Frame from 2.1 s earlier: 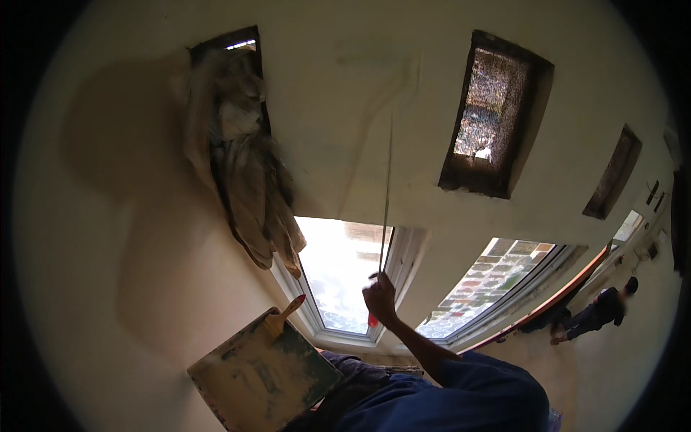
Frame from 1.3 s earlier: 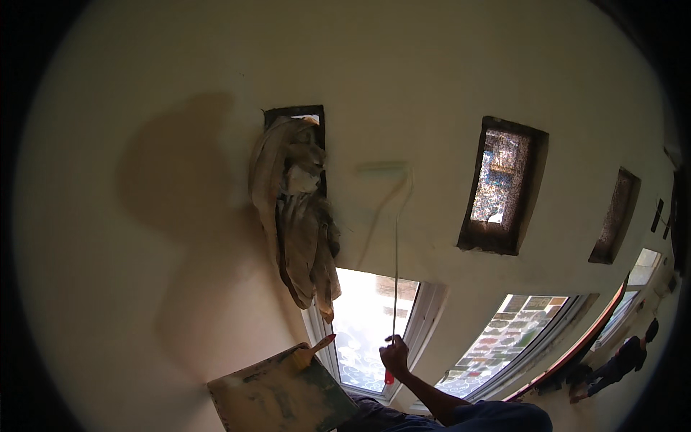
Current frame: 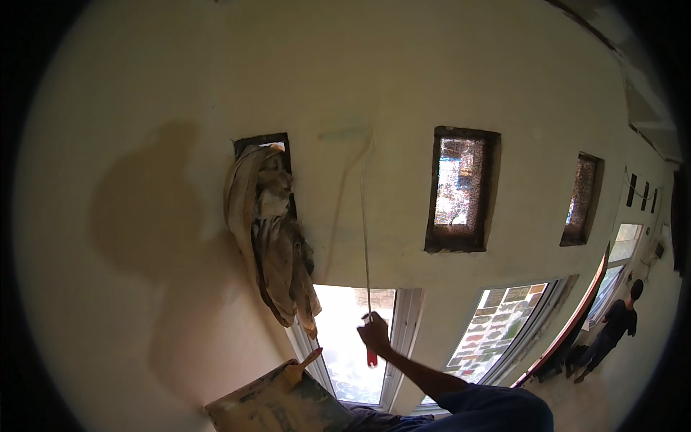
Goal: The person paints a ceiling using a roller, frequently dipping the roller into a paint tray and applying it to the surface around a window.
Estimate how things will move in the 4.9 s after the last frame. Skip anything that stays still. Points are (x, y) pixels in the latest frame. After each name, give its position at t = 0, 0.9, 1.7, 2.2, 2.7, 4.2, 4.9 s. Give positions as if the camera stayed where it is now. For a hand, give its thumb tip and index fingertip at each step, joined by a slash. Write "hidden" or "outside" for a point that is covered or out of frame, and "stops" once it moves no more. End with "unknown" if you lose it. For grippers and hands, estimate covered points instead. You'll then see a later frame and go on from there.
long-handled paint roller with red grip: (366, 238) (338, 352) (344, 357) (344, 385) (356, 372) (362, 381) (377, 376)
green paint tray: (276, 405) (314, 388) (305, 397) (299, 401) (295, 407) (297, 409) (302, 406)
paintbrush with red-tipped wooden handle: (300, 367) (353, 353) (352, 358) (345, 363) (339, 361) (341, 362) (347, 358)
left hand: outside outside/(251, 430) outside/(252, 423) outside/(255, 431) outside stops
right hand: (361, 327)/(364, 321) (409, 361)/(410, 350) (425, 369)/(431, 364) (424, 386)/(431, 377) (435, 364)/(438, 354) (441, 357)/(439, 346) (461, 354)/(458, 343)

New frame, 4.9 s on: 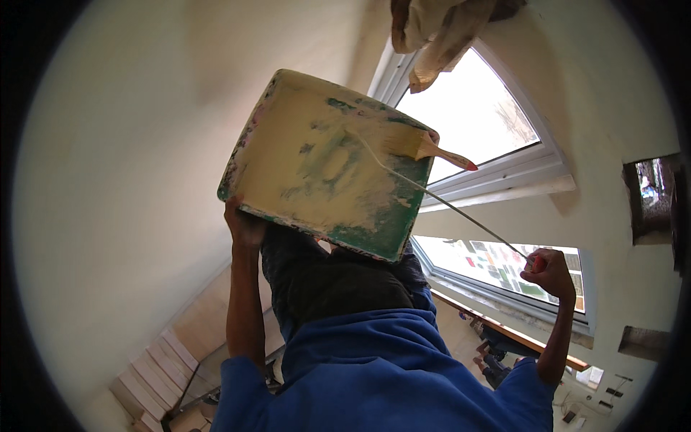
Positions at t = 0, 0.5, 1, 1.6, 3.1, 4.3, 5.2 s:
long-handled paint roller with red grip: (437, 198) (438, 216) (439, 218) (526, 284) (520, 286) (516, 304) (565, 292)
green paint tray: (329, 164) (325, 157) (311, 155) (305, 143) (312, 144) hidden (312, 146)
paintbrush with red-tipped wooden handle: (430, 149) (410, 141) (396, 134) (384, 124) (389, 125) hidden (390, 125)
left hand: (236, 195)/(250, 177) (228, 187)/(246, 169) (224, 179)/(243, 160) (229, 183)/(228, 158) (250, 197)/(230, 167) unknown
right hand: (522, 277)/(530, 262) (497, 283)/(503, 278) (437, 317)/(442, 322) (457, 319)/(453, 328) (456, 318)/(453, 327) (457, 328)/(449, 337) (498, 313)/(489, 322)

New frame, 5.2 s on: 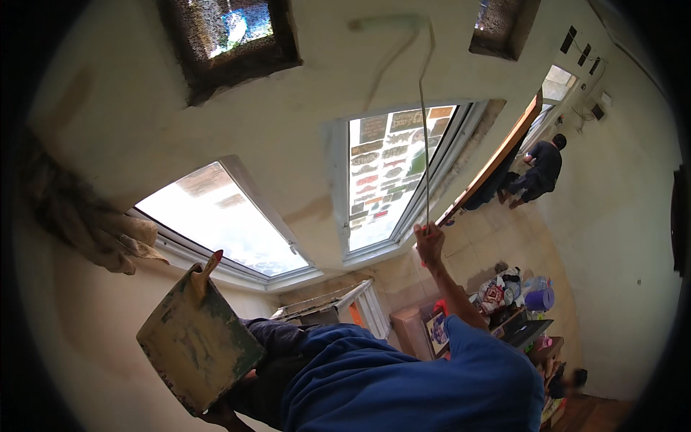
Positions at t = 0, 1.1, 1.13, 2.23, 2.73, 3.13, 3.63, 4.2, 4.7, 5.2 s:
long-handled paint roller with red grip: (425, 130) (382, 171) (382, 177) (343, 178) (344, 170) (367, 225) (277, 222) (238, 277) (233, 286) (254, 263)
paintbrush with red-tipped wooden handle: (205, 273) (207, 273) (207, 274) (209, 276) (211, 276) (216, 272) (222, 260) (201, 280) (194, 288) (198, 282)
left hand: (208, 397)/(193, 391) (203, 403)/(194, 393) (203, 404)/(194, 394) (200, 408)/(193, 394) (199, 409)/(194, 392) (200, 407)/(190, 393) (202, 404)/(201, 386) stops
right hand: (416, 225)/(424, 237) (383, 265)/(392, 275) (383, 268)/(392, 278) (349, 268)/(359, 276) (343, 262)/(353, 270) (375, 308)/(384, 310) (369, 268)/(376, 265) (291, 216)/(296, 206) (272, 224)/(274, 213) (309, 199)/(311, 189)

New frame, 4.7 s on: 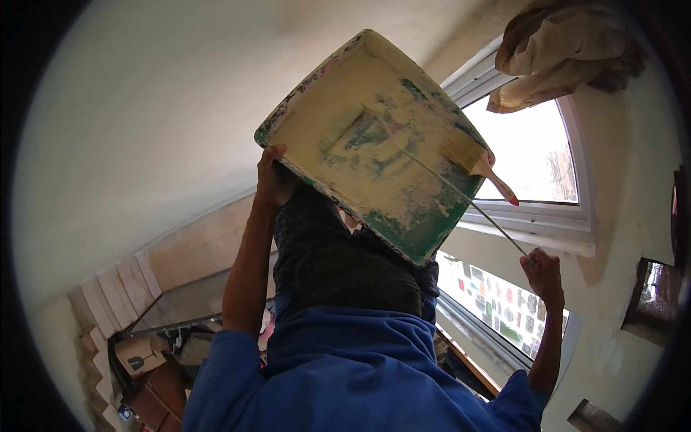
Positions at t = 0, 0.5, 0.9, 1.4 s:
long-handled paint roller with red grip: (445, 181) (465, 206) (466, 207) (445, 223)
paintbrush with red-tipped wooden handle: (483, 168) (484, 170) (484, 169) (465, 161)
right hand: (523, 259)/(532, 262) (533, 291)/(540, 293) (532, 295)/(539, 295) (487, 308)/(493, 307)

